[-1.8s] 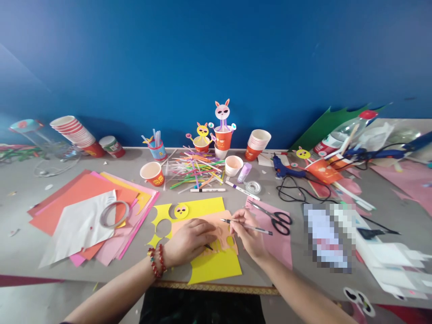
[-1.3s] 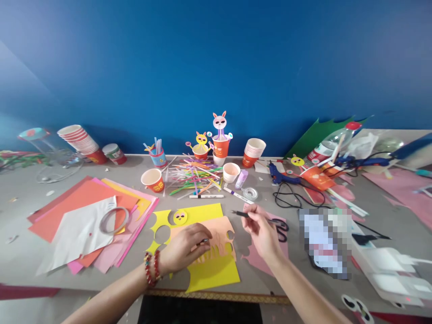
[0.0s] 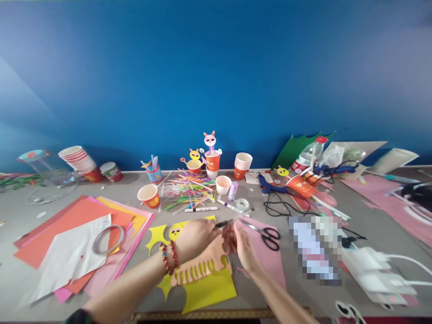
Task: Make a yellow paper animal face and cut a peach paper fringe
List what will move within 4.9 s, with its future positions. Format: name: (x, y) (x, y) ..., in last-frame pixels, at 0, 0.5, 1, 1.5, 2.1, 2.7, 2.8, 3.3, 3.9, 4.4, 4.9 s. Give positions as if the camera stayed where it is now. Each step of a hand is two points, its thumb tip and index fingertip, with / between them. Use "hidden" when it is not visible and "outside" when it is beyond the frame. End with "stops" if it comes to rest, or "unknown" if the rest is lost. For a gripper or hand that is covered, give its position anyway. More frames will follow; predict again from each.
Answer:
black pen: (221, 224) (222, 213) stops
black pen cap: (220, 225) (215, 212) stops
white marker with purple band: (234, 208) (234, 208) (234, 208) (233, 208) (236, 207) (224, 232) (231, 241) (235, 244) (249, 237) (232, 244) (232, 246)
white marker cap: (221, 202) (221, 202) (221, 202) (221, 202) (223, 200) (199, 238) (206, 243) (208, 252) (189, 274) (197, 266) (198, 268)
left hand: (218, 230)/(211, 233) (213, 213)/(214, 211) (191, 206)/(193, 209) (190, 218)/(191, 222) (166, 218)/(170, 215) (202, 239)/(203, 239) (207, 244)/(207, 244) (213, 250)/(207, 262) (199, 274)/(186, 278) (204, 272)/(212, 257) (205, 275)/(213, 257)
right hand: (234, 223)/(230, 240) (246, 235)/(253, 249) (247, 234)/(253, 247) (245, 214)/(245, 214) (248, 216)/(248, 217) (227, 231)/(225, 232) (219, 233)/(220, 240) (218, 239)/(226, 251) (238, 233)/(240, 240) (221, 247)/(224, 250) (221, 247)/(225, 253)

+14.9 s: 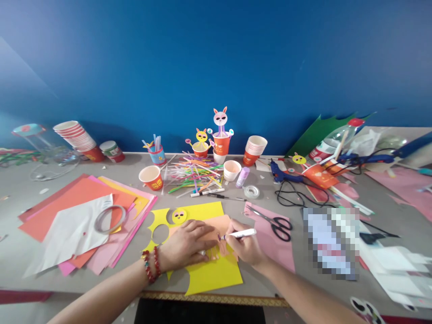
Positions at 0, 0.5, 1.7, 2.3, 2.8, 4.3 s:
white marker with purple band: (239, 234) (239, 235) (239, 233) (239, 234) (239, 233) (245, 247)
right hand: (228, 234)/(232, 240) (228, 235)/(232, 241) (227, 232)/(232, 239) (227, 232)/(231, 239) (228, 233)/(231, 240) (231, 243)/(235, 251)

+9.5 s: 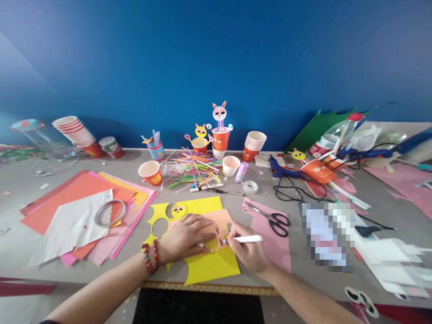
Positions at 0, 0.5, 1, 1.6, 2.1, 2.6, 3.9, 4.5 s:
white marker with purple band: (243, 239) (243, 239) (244, 236) (249, 222) (240, 222) (237, 225) stops
right hand: (229, 236)/(232, 243) (229, 236)/(233, 244) (229, 231)/(232, 239) (234, 217)/(235, 221) (228, 223)/(231, 228) (226, 225)/(228, 230) stops

